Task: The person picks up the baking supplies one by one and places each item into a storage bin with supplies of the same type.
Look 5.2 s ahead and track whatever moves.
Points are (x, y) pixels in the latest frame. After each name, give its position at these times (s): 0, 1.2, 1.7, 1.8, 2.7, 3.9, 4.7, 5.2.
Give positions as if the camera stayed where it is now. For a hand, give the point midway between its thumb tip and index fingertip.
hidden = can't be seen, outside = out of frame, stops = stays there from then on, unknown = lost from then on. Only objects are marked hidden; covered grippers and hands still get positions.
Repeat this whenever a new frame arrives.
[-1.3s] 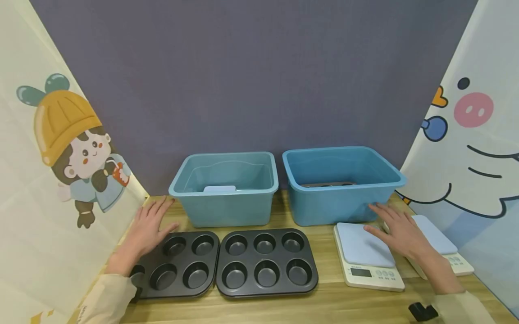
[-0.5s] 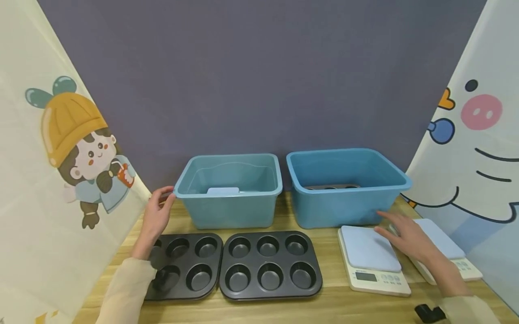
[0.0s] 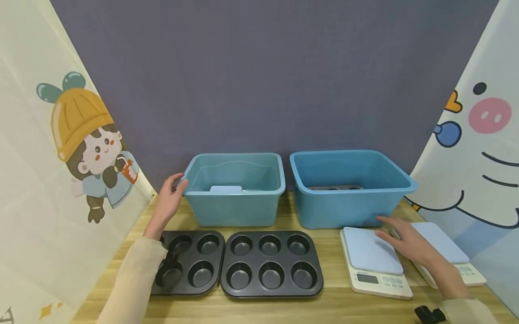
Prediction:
white digital kitchen scale: (375, 260) (375, 260) (375, 260) (375, 260) (374, 262) (374, 260) (370, 253) (367, 246)
right hand: (381, 227) (381, 229) (382, 233) (383, 235) (383, 243) (386, 232) (384, 222) (383, 216)

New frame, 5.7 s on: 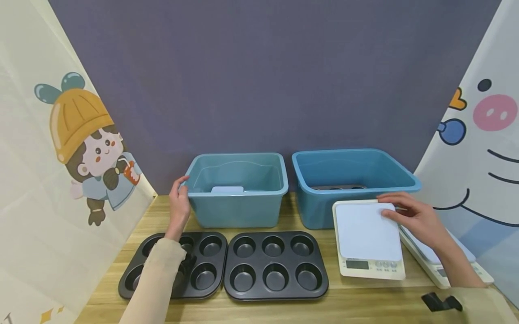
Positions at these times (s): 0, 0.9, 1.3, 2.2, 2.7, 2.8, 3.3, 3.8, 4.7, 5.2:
white digital kitchen scale: (369, 238) (358, 224) (349, 210) (329, 185) (317, 174) (314, 171) (300, 159) (285, 150) (264, 147) (255, 162)
right hand: (385, 209) (377, 194) (369, 182) (347, 154) (333, 142) (329, 140) (314, 126) (301, 118) (280, 120) (266, 137)

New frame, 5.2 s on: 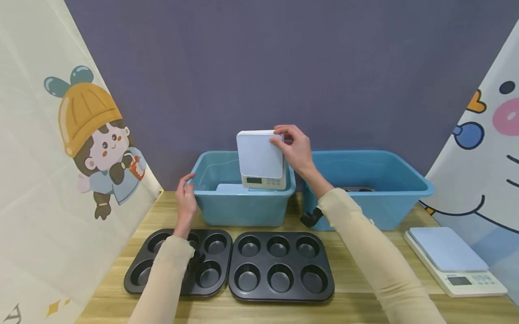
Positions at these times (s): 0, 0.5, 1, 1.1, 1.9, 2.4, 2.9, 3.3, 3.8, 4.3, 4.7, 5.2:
white digital kitchen scale: (262, 161) (260, 179) (259, 186) (259, 186) (261, 182) (267, 183) stops
right hand: (274, 136) (267, 157) (266, 167) (267, 167) (271, 166) (279, 163) (300, 164) (314, 163) (333, 164) (356, 166) (373, 175) (393, 184)

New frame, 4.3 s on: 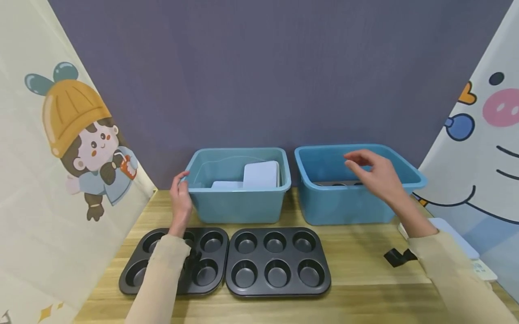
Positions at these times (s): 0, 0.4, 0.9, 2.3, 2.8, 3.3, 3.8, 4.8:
white digital kitchen scale: (463, 249) (463, 249) (463, 249) (463, 249) (463, 249) (463, 249) (463, 249) (402, 231)
right hand: (349, 161) (366, 169) (388, 178) (443, 216) (462, 228) (447, 223) (445, 228) (436, 229)

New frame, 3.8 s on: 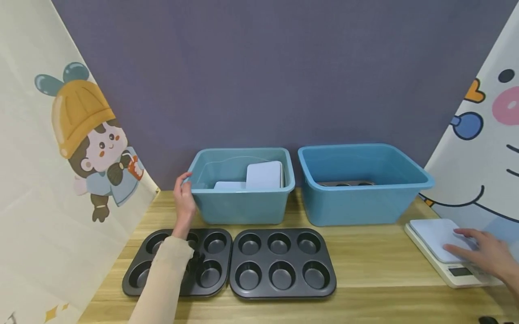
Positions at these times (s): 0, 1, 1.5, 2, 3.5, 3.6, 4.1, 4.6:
white digital kitchen scale: (453, 250) (440, 256) (432, 257) (432, 257) (430, 258) (430, 258) (430, 258) (462, 186)
right hand: (460, 240) (451, 240) (451, 240) (449, 238) (444, 227) (442, 225) (448, 221) (455, 188)

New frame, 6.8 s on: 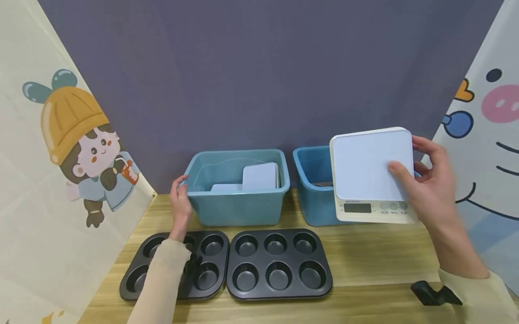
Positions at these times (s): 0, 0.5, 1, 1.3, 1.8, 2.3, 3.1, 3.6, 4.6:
white digital kitchen scale: (375, 176) (355, 167) (341, 161) (334, 157) (321, 154) (310, 150) (295, 142) (283, 140) (264, 153)
right hand: (406, 151) (387, 140) (371, 132) (364, 130) (346, 125) (334, 122) (315, 115) (300, 114) (277, 129)

